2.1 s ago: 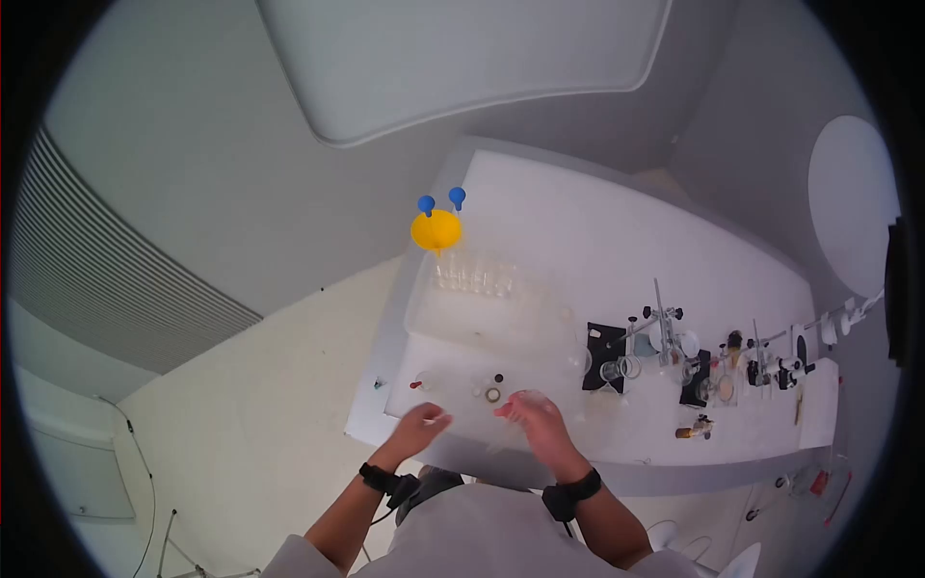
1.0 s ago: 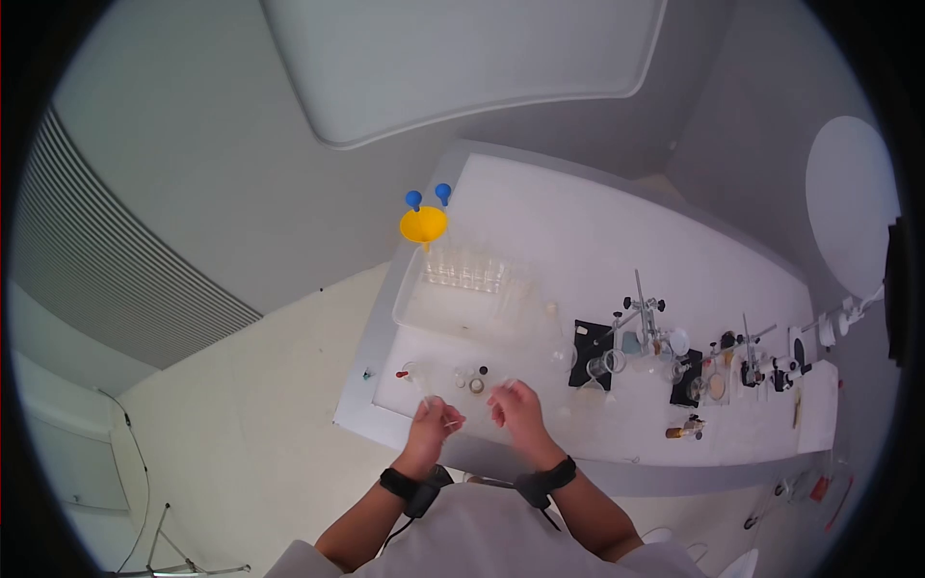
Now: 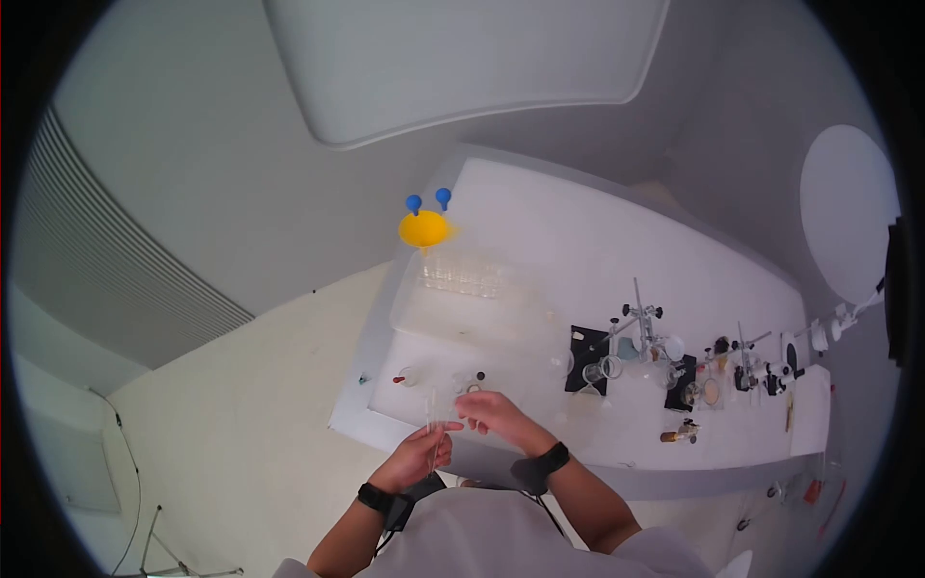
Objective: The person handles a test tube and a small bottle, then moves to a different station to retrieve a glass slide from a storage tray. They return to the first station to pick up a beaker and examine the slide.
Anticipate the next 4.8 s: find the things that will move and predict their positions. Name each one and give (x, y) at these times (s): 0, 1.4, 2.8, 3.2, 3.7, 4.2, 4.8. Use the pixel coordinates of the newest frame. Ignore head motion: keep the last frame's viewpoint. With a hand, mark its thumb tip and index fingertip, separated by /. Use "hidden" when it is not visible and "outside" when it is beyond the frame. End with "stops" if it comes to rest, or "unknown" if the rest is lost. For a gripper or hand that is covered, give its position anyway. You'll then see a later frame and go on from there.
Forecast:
thin clear glass tube: (434, 416) (407, 400) (397, 394) (388, 392) (400, 412) (424, 418) (524, 395)
left hand: (439, 425)/(460, 427) (415, 415)/(429, 419) (402, 407)/(415, 412) (385, 392)/(398, 400) (403, 415)/(415, 430) (416, 418)/(426, 434) (424, 422)/(436, 431)
right hand: (462, 403)/(457, 407) (507, 418)/(512, 416) (509, 426)/(519, 418) (502, 424)/(510, 414) (414, 397)/(420, 379) (435, 413)/(439, 401) (517, 400)/(521, 401)

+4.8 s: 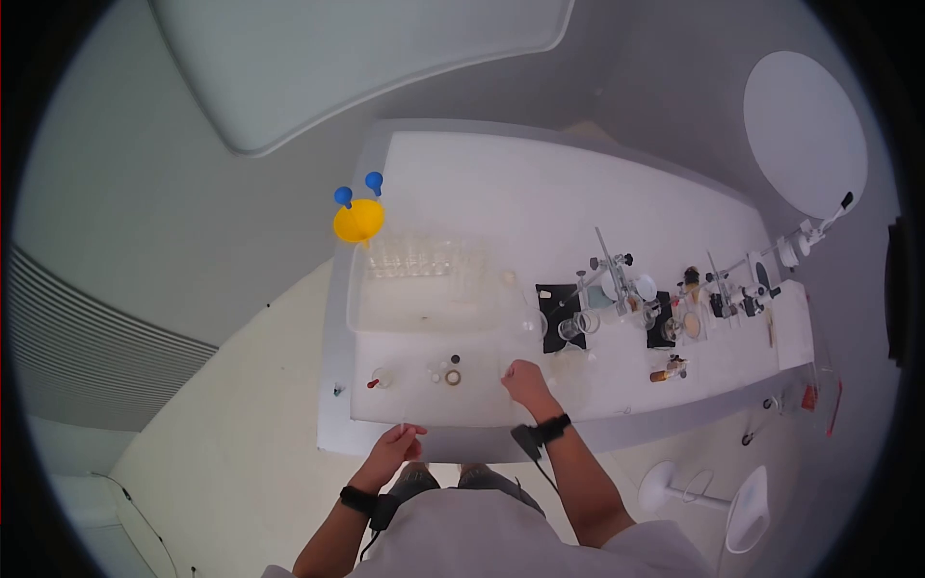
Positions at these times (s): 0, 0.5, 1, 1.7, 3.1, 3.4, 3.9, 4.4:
small glass beaker: (383, 377) (383, 377) (383, 377) (383, 377) (370, 391) (365, 398) (368, 406) (391, 413)
small clear bottle with black cap: (455, 361) (455, 361) (455, 361) (455, 361) (454, 361) (434, 362) (426, 362) (426, 362)
small brownish bottle with pale cap: (452, 377) (452, 377) (452, 377) (452, 377) (452, 378) (428, 378) (415, 374) (415, 374)
small clear bottle with white cap: (437, 377) (437, 377) (437, 377) (437, 377) (435, 378) (414, 377) (402, 376) (402, 376)
small clear vial with white cap: (438, 366) (438, 366) (438, 366) (438, 366) (443, 365) (424, 364) (407, 356) hidden
thin clear glass tube: (504, 370) (503, 348) hidden hidden hidden hidden hidden hidden
left hand: (411, 426)/(425, 431) (412, 458)/(425, 450) (442, 446)/(447, 434) (429, 450)/(428, 443) (367, 401)/(366, 380) (362, 408)/(360, 385) (362, 416)/(360, 392) (387, 424)/(384, 393)
right hand: (498, 376)/(503, 376) (499, 356)/(502, 356) (463, 400)/(462, 397) (469, 375)/(478, 376) (449, 389)/(460, 354) (426, 390)/(440, 356) (436, 401)/(442, 377) (386, 430)/(383, 413)

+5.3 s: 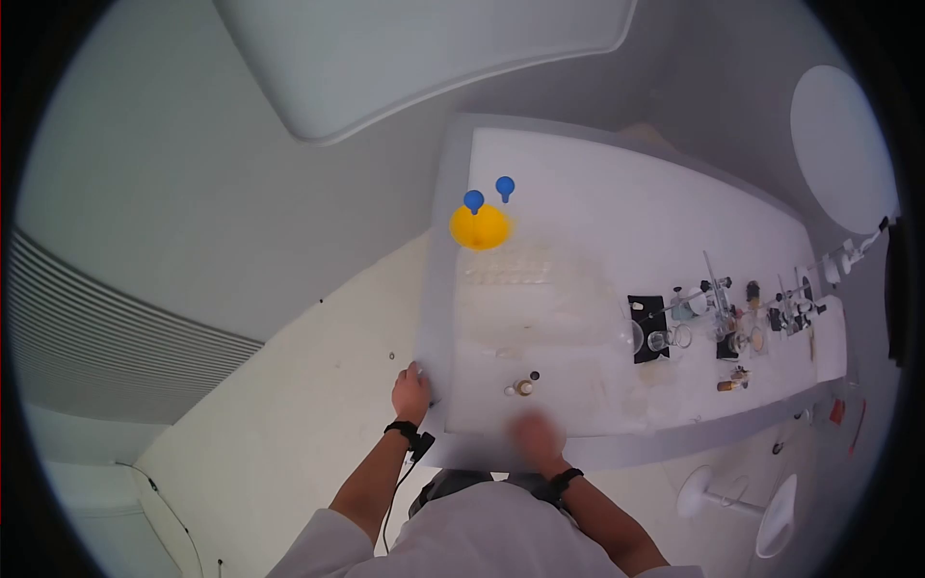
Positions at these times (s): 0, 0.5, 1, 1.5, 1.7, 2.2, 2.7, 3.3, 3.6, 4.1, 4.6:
glass dropper with red bulb: hidden (581, 413) (560, 385) (560, 385) (552, 390) (567, 368) (567, 368) (557, 374) stops
small clear bottle with black cap: (533, 377) (533, 377) (533, 377) (533, 377) (533, 377) (533, 377) (533, 377) (533, 377) (533, 377) (532, 376) (511, 369)
left hand: (424, 377)/(413, 365) (480, 375)/(479, 360) (489, 379)/(483, 361) (495, 373)/(490, 358) (495, 372)/(491, 358) (496, 373)/(496, 361) (491, 382)/(494, 368) (486, 379)/(478, 375) (493, 384)/(490, 371) (497, 400)/(491, 368) (518, 396)/(508, 364)
right hand: (513, 431)/(518, 425) (567, 408)/(569, 406) (561, 380)/(566, 374) (550, 397)/(550, 390) (548, 415)/(553, 411) (565, 388)/(571, 384) (566, 375)/(569, 367) (567, 389)/(571, 370) (542, 399)/(545, 384) (533, 400)/(539, 367) (526, 398)/(526, 367)

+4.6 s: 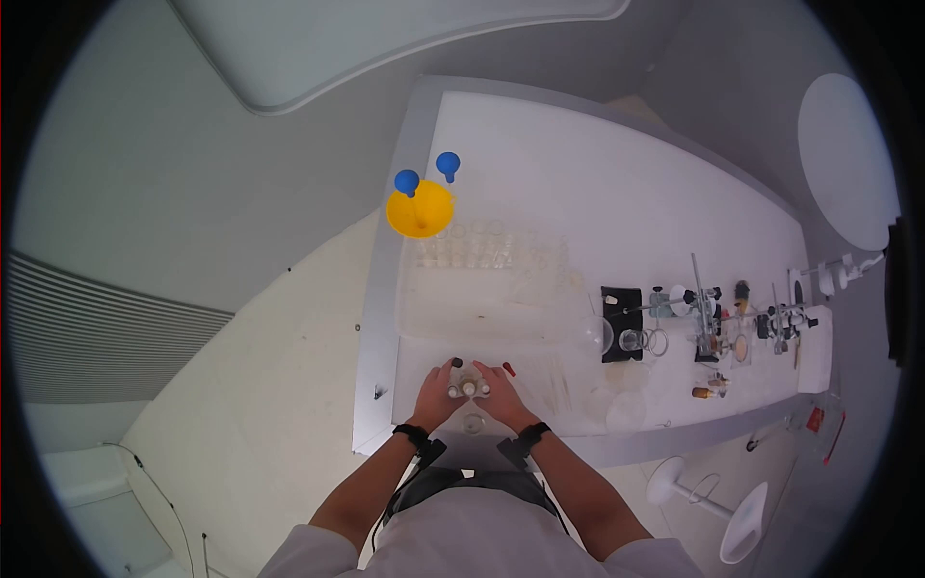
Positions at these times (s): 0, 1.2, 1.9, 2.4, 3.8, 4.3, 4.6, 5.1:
small clear bottle with black cap: (460, 366) (460, 357) (467, 355) (467, 355) (471, 353) (480, 356) (485, 356) (495, 390)
left hand: (466, 396)/(456, 361) (458, 394)/(455, 364) (460, 395)/(455, 368) (460, 394)/(448, 365) (454, 403)/(444, 383) (455, 403)/(445, 367) (454, 403)/(447, 368) (453, 402)/(450, 372)
right hand: (476, 398)/(477, 364) (483, 400)/(480, 366) (488, 386)/(483, 358) (483, 362)/(486, 351) (476, 368)/(480, 356) (482, 369)/(483, 352) (487, 368)/(487, 350) (493, 394)/(495, 379)

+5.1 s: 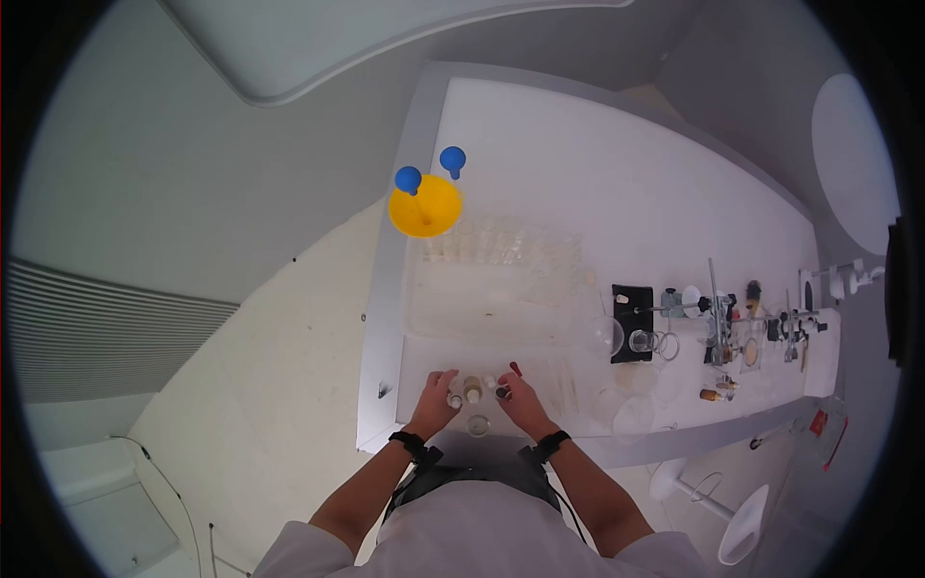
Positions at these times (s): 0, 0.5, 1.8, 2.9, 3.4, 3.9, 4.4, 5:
small glass beaker: (478, 425) (478, 425) (478, 425) (478, 425) (459, 426) (461, 445) (445, 425) (468, 423)
small clear bottle with black cap: (502, 392) (491, 391) (481, 379) (462, 354) stops
small brownish bottle with pale cap: (473, 392) (473, 392) (472, 396) (458, 369) stops
small clear bottle with white cap: (455, 400) (455, 400) (456, 397) (442, 378) stops
small clear vial with white cap: hidden hidden (467, 374) (447, 350) stops
left hand: (458, 403)/(456, 373) (456, 399)/(457, 371) (464, 399)/(463, 363) (448, 385)/(436, 344) (455, 446)/(455, 418) (461, 467)/(450, 446) (459, 439)/(443, 419) (482, 434)/(469, 413)
right hand: (499, 395)/(502, 380) (493, 394)/(490, 366) (478, 401)/(481, 365) (479, 386)/(484, 360) (469, 441)/(471, 418) (476, 446)/(470, 441) (517, 407)/(528, 392) (517, 413)/(538, 383)

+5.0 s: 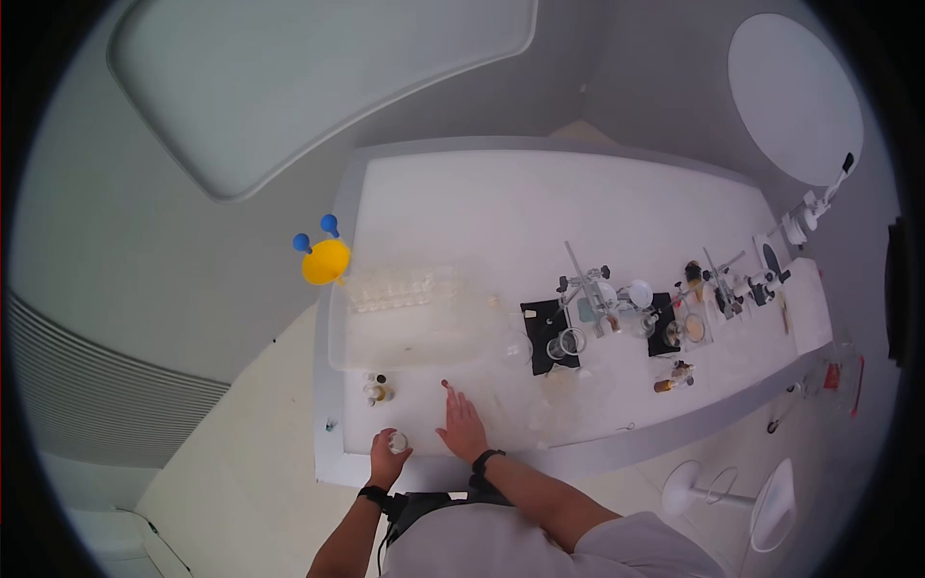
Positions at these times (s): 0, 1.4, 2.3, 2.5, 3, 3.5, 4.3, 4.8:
small glass beaker: (397, 442) (421, 423) (442, 405) stops
left hand: (410, 451)/(395, 432) (430, 432)/(417, 411) (448, 417)/(436, 393) (445, 420)/(427, 392) (417, 459)/(413, 448) (417, 474)/(415, 462) (571, 532)/(562, 520) (640, 508)/(632, 497)
right hand: (439, 429)/(451, 398) (488, 402)/(506, 386) (480, 424)/(490, 400) (483, 422)/(492, 397) (478, 443)/(475, 438) (486, 493)/(487, 486) outside outside/(629, 576)

